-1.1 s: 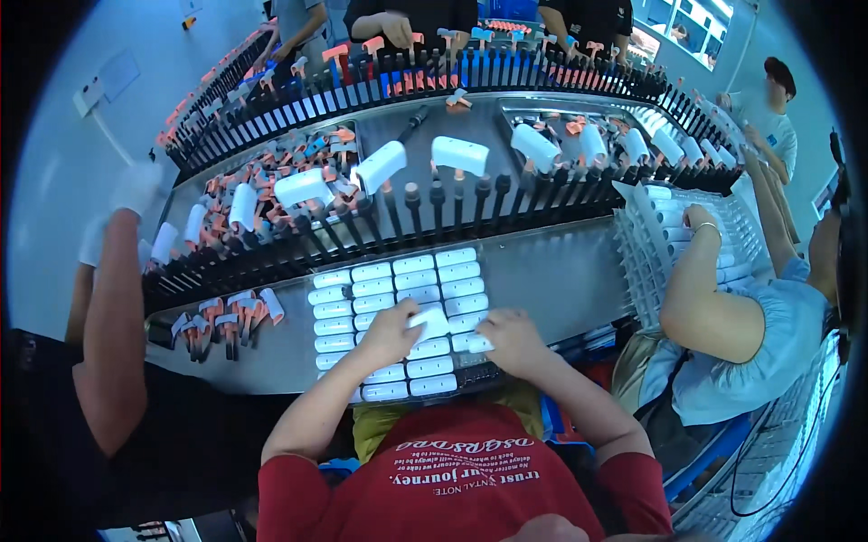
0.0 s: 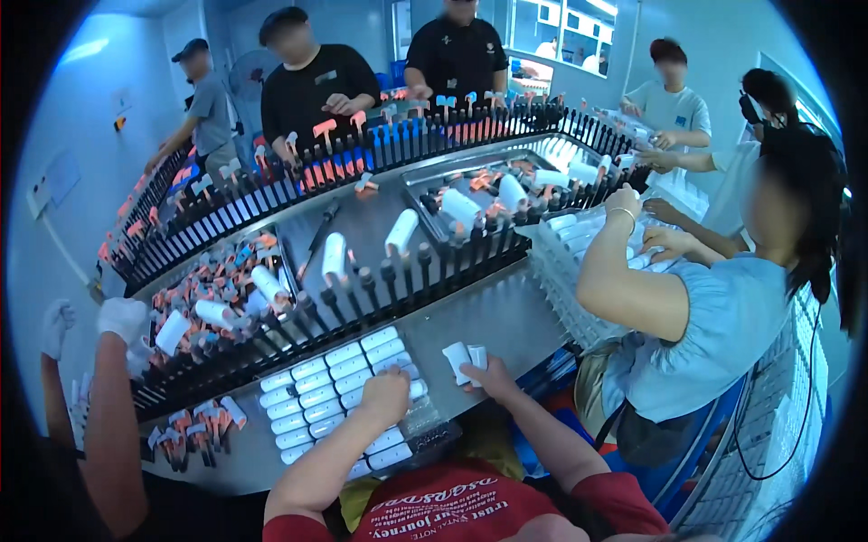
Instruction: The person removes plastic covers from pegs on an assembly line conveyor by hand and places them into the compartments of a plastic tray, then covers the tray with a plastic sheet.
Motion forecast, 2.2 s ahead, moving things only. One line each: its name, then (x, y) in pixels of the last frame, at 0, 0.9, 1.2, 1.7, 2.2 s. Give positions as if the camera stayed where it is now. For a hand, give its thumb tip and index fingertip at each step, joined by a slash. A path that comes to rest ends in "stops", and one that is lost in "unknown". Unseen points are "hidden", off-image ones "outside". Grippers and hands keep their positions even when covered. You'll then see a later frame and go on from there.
left hand: (410, 402)/(402, 383) (370, 377)/(371, 366) stops

